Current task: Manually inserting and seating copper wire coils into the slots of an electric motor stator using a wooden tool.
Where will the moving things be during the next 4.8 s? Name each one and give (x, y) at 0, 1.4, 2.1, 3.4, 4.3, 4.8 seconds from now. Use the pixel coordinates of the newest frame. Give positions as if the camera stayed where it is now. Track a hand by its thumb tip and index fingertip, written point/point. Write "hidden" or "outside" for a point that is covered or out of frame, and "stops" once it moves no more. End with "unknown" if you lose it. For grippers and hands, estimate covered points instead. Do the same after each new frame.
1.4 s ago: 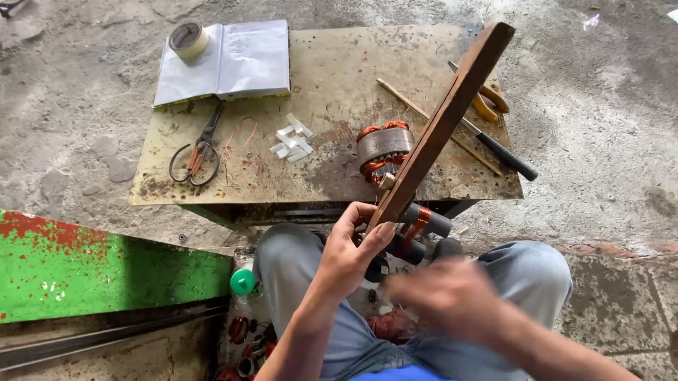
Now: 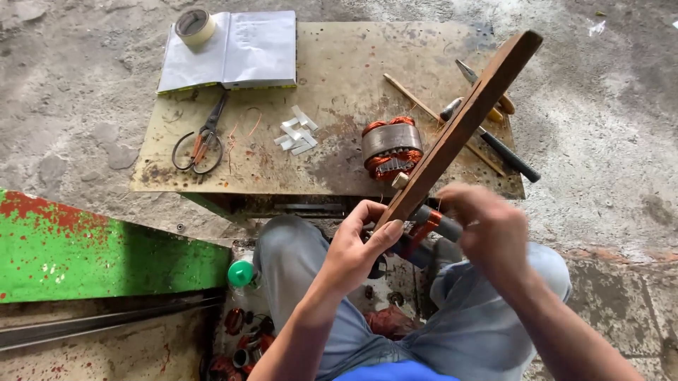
right hand: (447, 205)/(441, 197) (413, 250)/(403, 250) (394, 290)/(389, 289) (392, 298)/(379, 293) (399, 282)/(380, 286) (427, 230)/(427, 205)

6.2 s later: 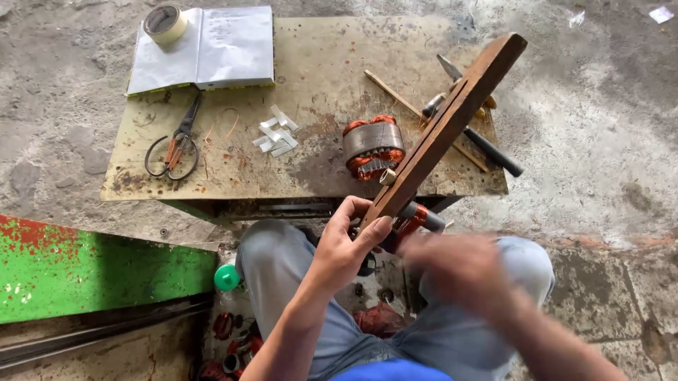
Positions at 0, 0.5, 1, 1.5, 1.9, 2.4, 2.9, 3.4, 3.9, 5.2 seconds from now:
right hand: (423, 263)/(402, 256) (400, 281)/(380, 282) (426, 209)/(419, 202) (417, 260)/(414, 256) (442, 209)/(418, 195) (429, 246)/(404, 241) (381, 285)/(389, 291) (432, 204)/(424, 199) (408, 262)/(403, 259) (403, 239)/(404, 255)

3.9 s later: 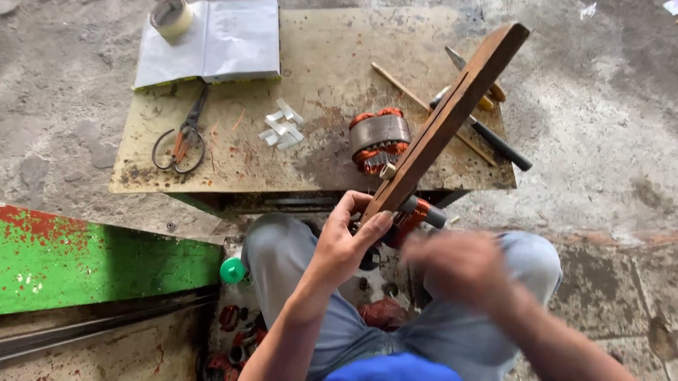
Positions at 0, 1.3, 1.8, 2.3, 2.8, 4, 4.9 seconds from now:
right hand: (413, 257)/(409, 255) (408, 234)/(410, 250) (450, 190)/(441, 185) (403, 266)/(391, 268) (409, 246)/(394, 248) (438, 216)/(435, 212) (449, 213)/(422, 194)

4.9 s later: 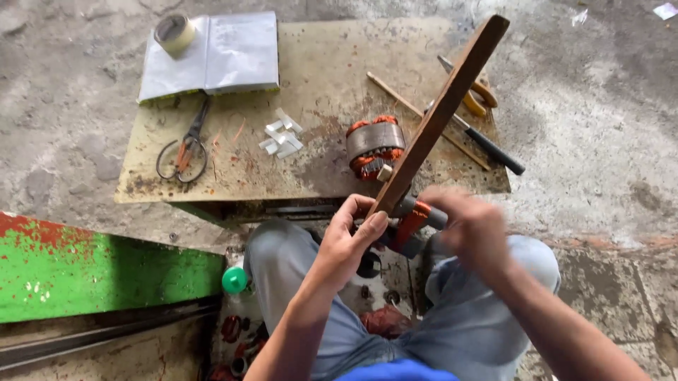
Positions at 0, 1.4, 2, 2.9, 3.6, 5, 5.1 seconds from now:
wooden winding jig with grey pegs: (433, 125) (426, 137) (427, 129) (434, 130) stops
right hand: (447, 215)/(421, 197) (412, 255)/(401, 262) (389, 279)/(375, 280) (393, 271)/(393, 273) (423, 240)/(409, 244) (410, 255)/(403, 257) (389, 282)/(379, 287)

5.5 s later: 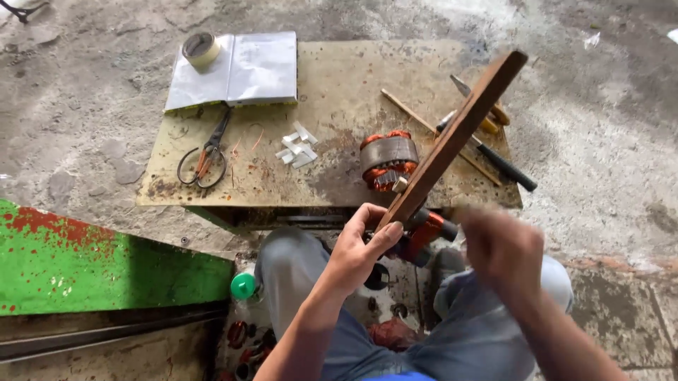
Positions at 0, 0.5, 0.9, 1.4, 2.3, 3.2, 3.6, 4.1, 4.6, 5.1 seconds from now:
right hand: (458, 226)/(455, 225) (391, 299)/(386, 289) (456, 231)/(432, 233) (397, 286)/(402, 293) (405, 271)/(400, 266) (426, 248)/(416, 241) (407, 274)/(401, 266) (462, 215)/(433, 205) (417, 271)/(399, 275) (423, 249)/(416, 252)

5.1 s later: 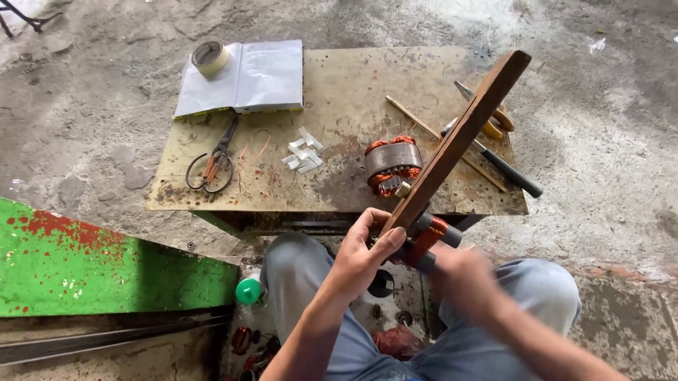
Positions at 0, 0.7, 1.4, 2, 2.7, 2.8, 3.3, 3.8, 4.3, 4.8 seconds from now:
wooden winding jig with grey pegs: (449, 149) (447, 150) (450, 154) (445, 152) (449, 145) (443, 153) (450, 157) (451, 153) (463, 145) (463, 144)
copper wire coil: (427, 238) (425, 235) (428, 231) (424, 237) (429, 235) (423, 238) (427, 241) (431, 239) (438, 237) (455, 225)
left hand: (400, 232)/(396, 224) (400, 230)/(392, 225) (400, 233)/(393, 229) (398, 232)/(391, 227) (398, 233)/(395, 227) (397, 234)/(390, 228) (402, 233)/(398, 228) (405, 232)/(403, 227) (412, 235)/(407, 223) (423, 236)/(416, 217)
right hand: (429, 255)/(422, 258) (400, 296)/(391, 288) (453, 243)/(427, 244) (398, 300)/(394, 300) (438, 270)/(436, 273) (392, 313)/(387, 303) (457, 218)/(452, 209) (448, 237)/(435, 220) (445, 245)/(431, 250) (437, 239)/(462, 192)

